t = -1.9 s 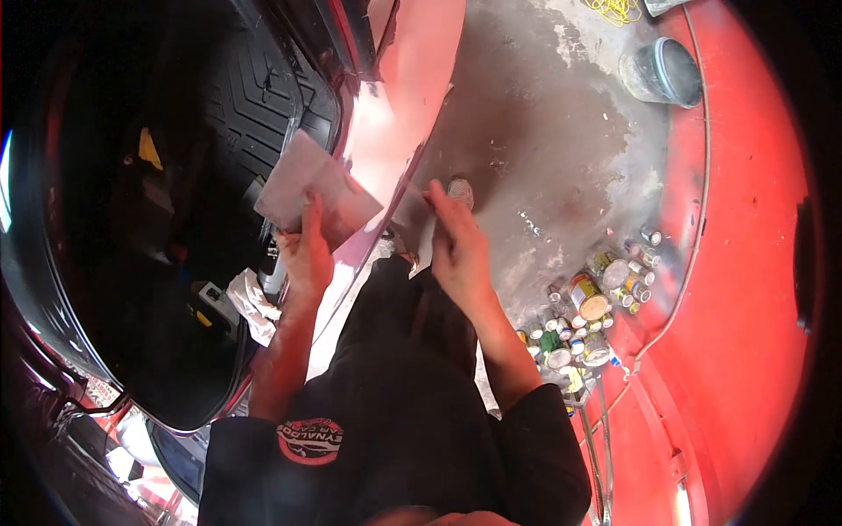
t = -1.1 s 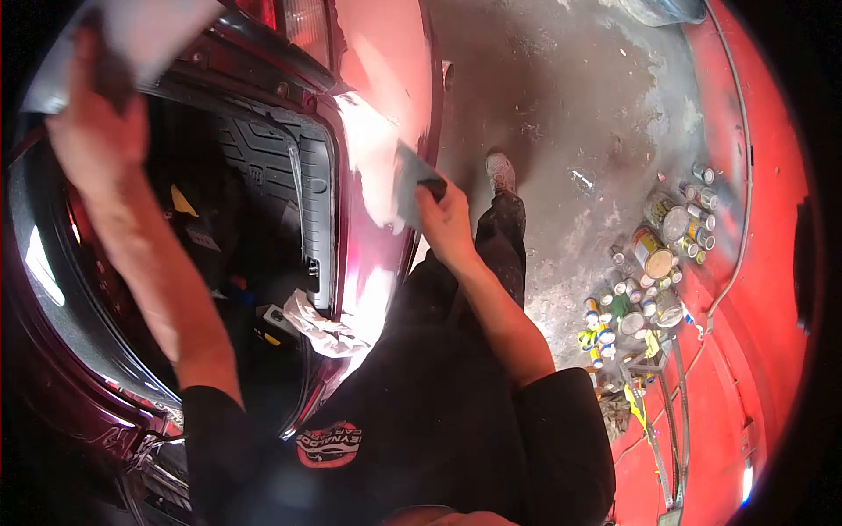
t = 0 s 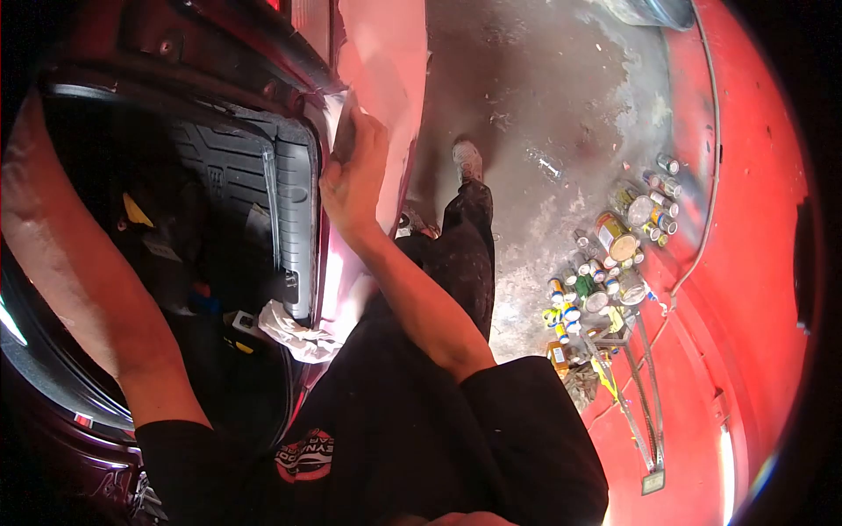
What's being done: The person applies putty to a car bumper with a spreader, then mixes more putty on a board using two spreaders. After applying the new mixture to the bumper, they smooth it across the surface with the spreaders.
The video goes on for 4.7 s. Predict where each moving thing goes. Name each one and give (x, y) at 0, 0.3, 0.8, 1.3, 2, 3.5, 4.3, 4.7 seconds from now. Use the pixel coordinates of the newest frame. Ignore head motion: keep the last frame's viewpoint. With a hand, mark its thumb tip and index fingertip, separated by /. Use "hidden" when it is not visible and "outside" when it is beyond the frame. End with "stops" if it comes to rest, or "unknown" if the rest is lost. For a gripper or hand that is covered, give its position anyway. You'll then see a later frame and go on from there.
putty-smeared metal spreader: (345, 128) (373, 102) (339, 125) (361, 123) (339, 109) (389, 108) (340, 103) (391, 137)
right hand: (349, 150)/(360, 107) (365, 133)/(379, 91) (343, 157)/(356, 107) (356, 148)/(370, 104) (333, 143)/(356, 95) (382, 138)/(388, 95) (338, 139)/(348, 84) (392, 169)/(392, 123)

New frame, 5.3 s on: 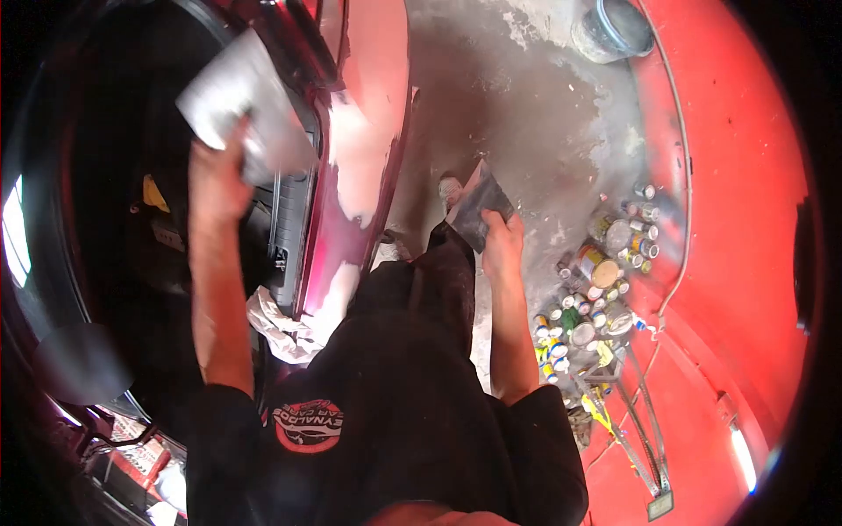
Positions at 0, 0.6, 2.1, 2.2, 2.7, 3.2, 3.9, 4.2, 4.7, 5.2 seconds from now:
metal putty spreader with black grip: (247, 112) (292, 272) (384, 225) (382, 225) (384, 216) (378, 213) (396, 254) stops
putty-smeared metal spreader: (479, 206) (411, 294) (440, 175) (435, 175) (434, 160) (436, 181) (395, 115) (399, 115) (400, 110) (409, 124)
left hand: (245, 147)/(236, 105) (280, 275)/(289, 254) (380, 230)/(383, 222) (378, 231)/(381, 221) (380, 222)/(384, 213) (382, 215)/(390, 210) (394, 257)/(400, 251) stops
right hand: (486, 211)/(483, 195) (422, 301)/(391, 286) (460, 187)/(425, 174) (453, 187)/(419, 172) (453, 179)/(415, 164) (460, 196)/(419, 198) (415, 135)/(373, 126) (411, 137)/(381, 126) (415, 133)/(383, 121) (420, 149)/(386, 128)

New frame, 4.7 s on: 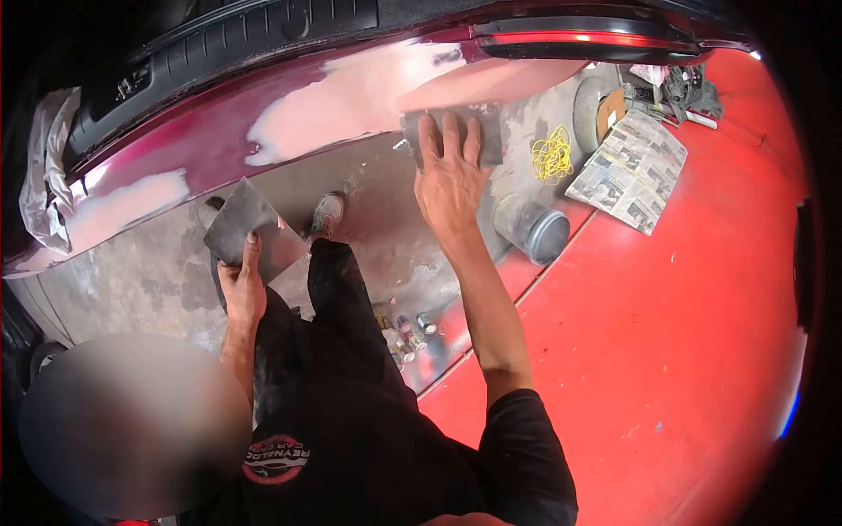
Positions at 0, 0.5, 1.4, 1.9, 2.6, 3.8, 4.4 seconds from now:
metal putty spreader with black grip: (254, 233) (259, 232) (241, 242) (261, 236) (304, 196) (134, 167) (133, 169)
putty-smeared metal spreader: (451, 137) (435, 151) (435, 135) (398, 157) (382, 226) (382, 161) (364, 167)
left hand: (250, 237)/(257, 231) (256, 234)/(265, 231) (239, 248)/(243, 240) (259, 241)/(265, 234) (301, 201)/(314, 214) (115, 170)/(137, 157) (113, 172)/(133, 162)
right hand: (425, 162)/(427, 119) (402, 174)/(419, 126) (392, 152)/(417, 113) (356, 169)/(386, 133) (373, 253)/(361, 211) (370, 188)/(369, 145) (350, 195)/(341, 146)

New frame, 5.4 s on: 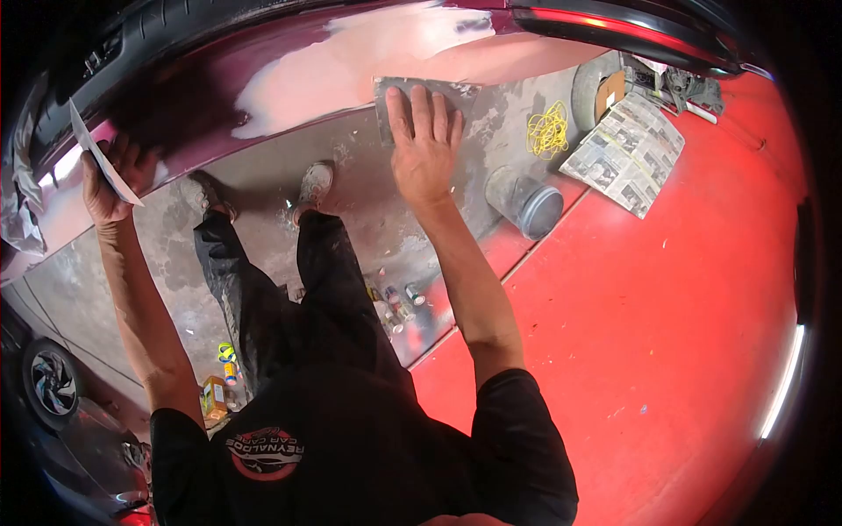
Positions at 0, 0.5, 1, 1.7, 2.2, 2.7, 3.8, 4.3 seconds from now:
putty-smeared metal spreader: (424, 112) (442, 88) (402, 124) (389, 125) (409, 89) (414, 128) (415, 159) (466, 88)
right hand: (406, 132)/(392, 93) (422, 115)/(420, 67) (386, 150)/(377, 101) (366, 154)/(368, 96) (387, 116)/(401, 64) (401, 158)/(392, 106) (407, 182)/(391, 144) (447, 109)/(432, 70)

